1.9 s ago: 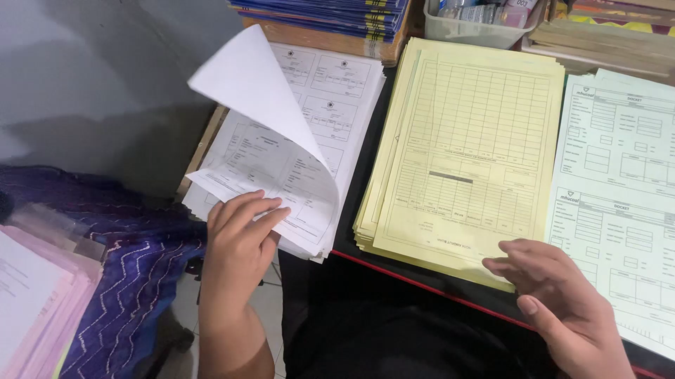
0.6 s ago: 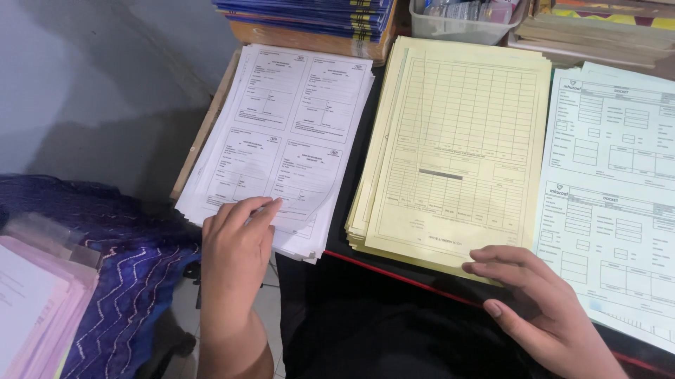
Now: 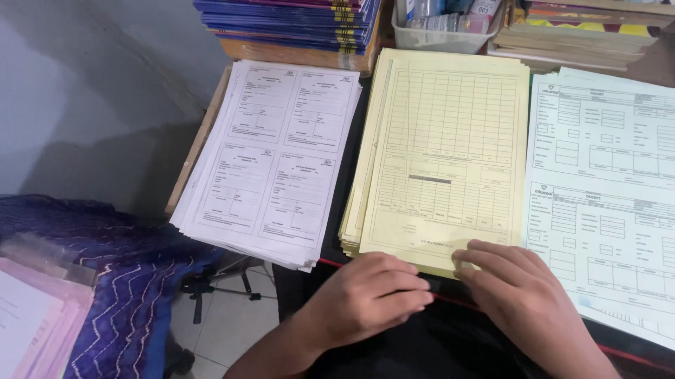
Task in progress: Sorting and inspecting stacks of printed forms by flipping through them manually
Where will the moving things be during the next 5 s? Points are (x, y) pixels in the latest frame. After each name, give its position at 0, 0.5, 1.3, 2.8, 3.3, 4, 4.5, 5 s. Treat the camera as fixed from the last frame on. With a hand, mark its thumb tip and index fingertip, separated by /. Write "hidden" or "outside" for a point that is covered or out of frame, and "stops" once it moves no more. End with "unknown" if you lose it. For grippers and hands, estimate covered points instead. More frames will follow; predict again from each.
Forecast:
yellow grid form with dark bar: (447, 165) (449, 164) (459, 152) (347, 164) (347, 161) (352, 161) (362, 164) (362, 168)
green docket form: hidden hidden (488, 237) (488, 237) (451, 155) (450, 171) (560, 197) (632, 214)
left hand: (421, 310)/(429, 299) (436, 278)/(446, 260) (432, 246)/(416, 237) (336, 217)/(339, 198) (333, 207)/(323, 193) (332, 208)/(324, 195) (345, 209)/(339, 196) (346, 210)/(345, 197)
right hand: (465, 283)/(458, 273) (477, 281)/(470, 270) (515, 258)/(559, 239) (522, 277)/(529, 222) (498, 281)/(491, 260) (546, 271)/(532, 267) unknown

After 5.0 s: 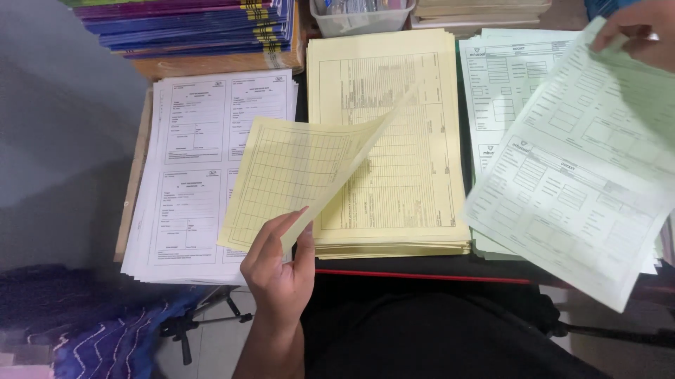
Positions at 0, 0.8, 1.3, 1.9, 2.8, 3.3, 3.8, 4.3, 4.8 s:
yellow grid form with dark bar: (316, 174) (320, 172) (320, 171) (323, 172) (337, 162) (420, 162) (426, 161) (398, 160) (395, 155)
green docket form: (585, 163) (566, 150) stops
left hand: (306, 224)/(301, 212) (305, 224)/(306, 211) (310, 228)/(308, 211) (313, 227)/(312, 212) (321, 225)/(321, 202) (433, 271)/(450, 232) (368, 249)/(384, 233) (356, 233)/(377, 217) (353, 229)/(375, 209)
right hand: (629, 40)/(600, 47) (486, 127)/(458, 120) (488, 106)/(472, 99) (528, 44)/(540, 31) (460, 160)/(442, 149) (473, 151)/(466, 154) (471, 119)/(456, 78) (463, 219)/(435, 169) (458, 235)/(439, 220)

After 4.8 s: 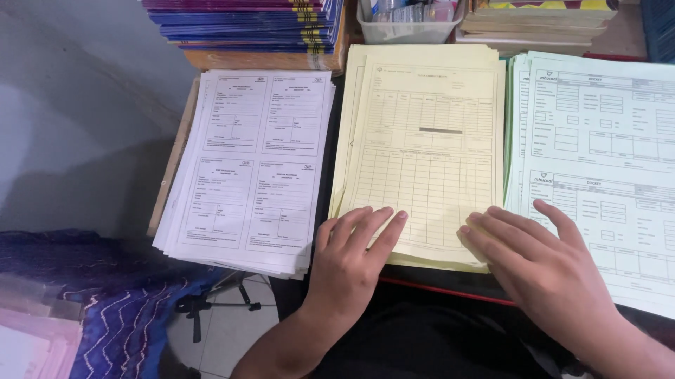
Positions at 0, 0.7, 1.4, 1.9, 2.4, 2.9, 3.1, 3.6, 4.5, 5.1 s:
yellow grid form with dark bar: (427, 163) (420, 147) (423, 148) stops
left hand: (377, 231)/(401, 214) (369, 230)/(387, 221) (422, 245)/(405, 217) (429, 252)/(412, 216) (430, 254)/(410, 216) (428, 252)/(410, 218) (428, 253)/(410, 219) (423, 259)/(373, 248) (426, 255)/(407, 220) (427, 254)/(408, 220)
right hand: (483, 250)/(465, 233) (475, 242)/(457, 217) (533, 260)/(528, 252) (632, 293)/(622, 284) outside outside outside outside outside outside

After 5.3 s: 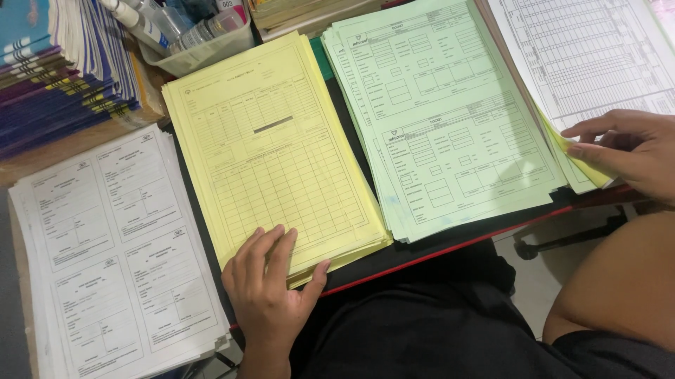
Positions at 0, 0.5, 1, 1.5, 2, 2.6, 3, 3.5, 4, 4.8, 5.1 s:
white dense table form: (585, 58) (585, 58) (570, 30) (333, 191) (253, 228) (93, 276) (93, 277) (108, 272) (126, 261) (117, 263) (117, 263)
yellow form with emblem: hidden hidden (550, 95) (550, 95) (550, 95) (550, 95) (550, 95) (550, 95) (550, 95) (550, 95) (568, 80)
left hand: (327, 258)/(294, 235) (326, 257)/(293, 236) (319, 260)/(291, 244) (353, 358)/(284, 284) (218, 317)/(169, 302) (54, 377)/outside (51, 378)/outside (66, 366)/outside (136, 325)/(85, 332) (317, 261)/(302, 247) (317, 261)/(304, 247)
right hand: (569, 146)/(567, 134) (575, 141)/(570, 139) (605, 106)/(597, 115) (348, 265)/(341, 264) (330, 292)/(308, 281) (320, 277)/(304, 270) (309, 280)/(299, 275) (313, 280)/(301, 275) (314, 277)/(300, 272) (562, 168)/(586, 148) (578, 210)/(588, 166)

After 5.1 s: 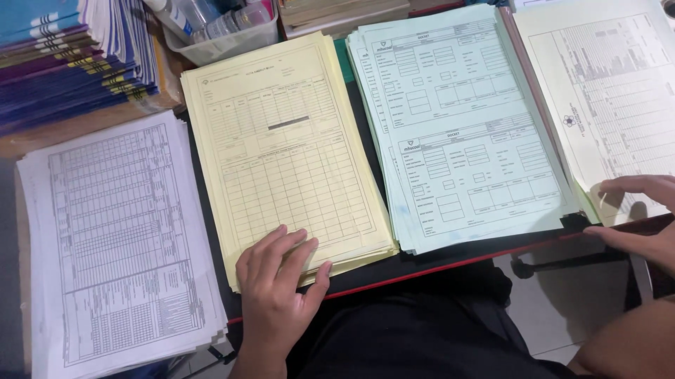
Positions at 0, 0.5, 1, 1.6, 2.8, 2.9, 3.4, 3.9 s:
yellow form with emblem: (606, 105) (606, 97) (355, 150) (286, 187) (296, 169) (294, 169) (283, 170) (289, 164)
left hand: (327, 260)/(315, 245) (326, 261)/(315, 249) (333, 278)/(291, 256) (271, 283)/(263, 246) (217, 362)/(167, 296) (208, 366)/(158, 305) (219, 357)/(165, 296) (306, 280)/(296, 267)
right hand: (589, 233)/(603, 190) (636, 167)/(635, 171) (383, 258)/(371, 250) (320, 323)/(283, 303) (346, 263)/(332, 254) (343, 262)/(329, 254) (327, 288)/(315, 262) (562, 184)/(569, 155)

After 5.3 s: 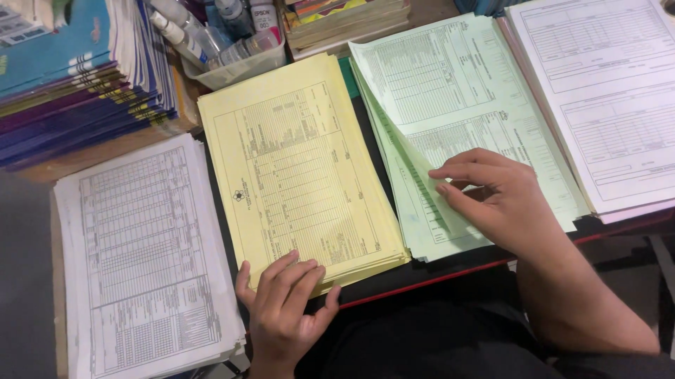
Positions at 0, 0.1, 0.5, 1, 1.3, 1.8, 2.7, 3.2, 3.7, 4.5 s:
green two-panel form: (454, 121) (453, 121) (443, 138) (454, 131) stops
white two-panel form: (606, 95) (606, 95) (606, 95) (606, 95) (606, 95) (600, 90) (593, 86) (606, 86) (612, 84) (608, 90)
right hand: (441, 187)/(430, 176) (439, 192)/(428, 178) (425, 246)/(410, 189) (448, 236)/(431, 182) (419, 257)/(398, 219) unknown

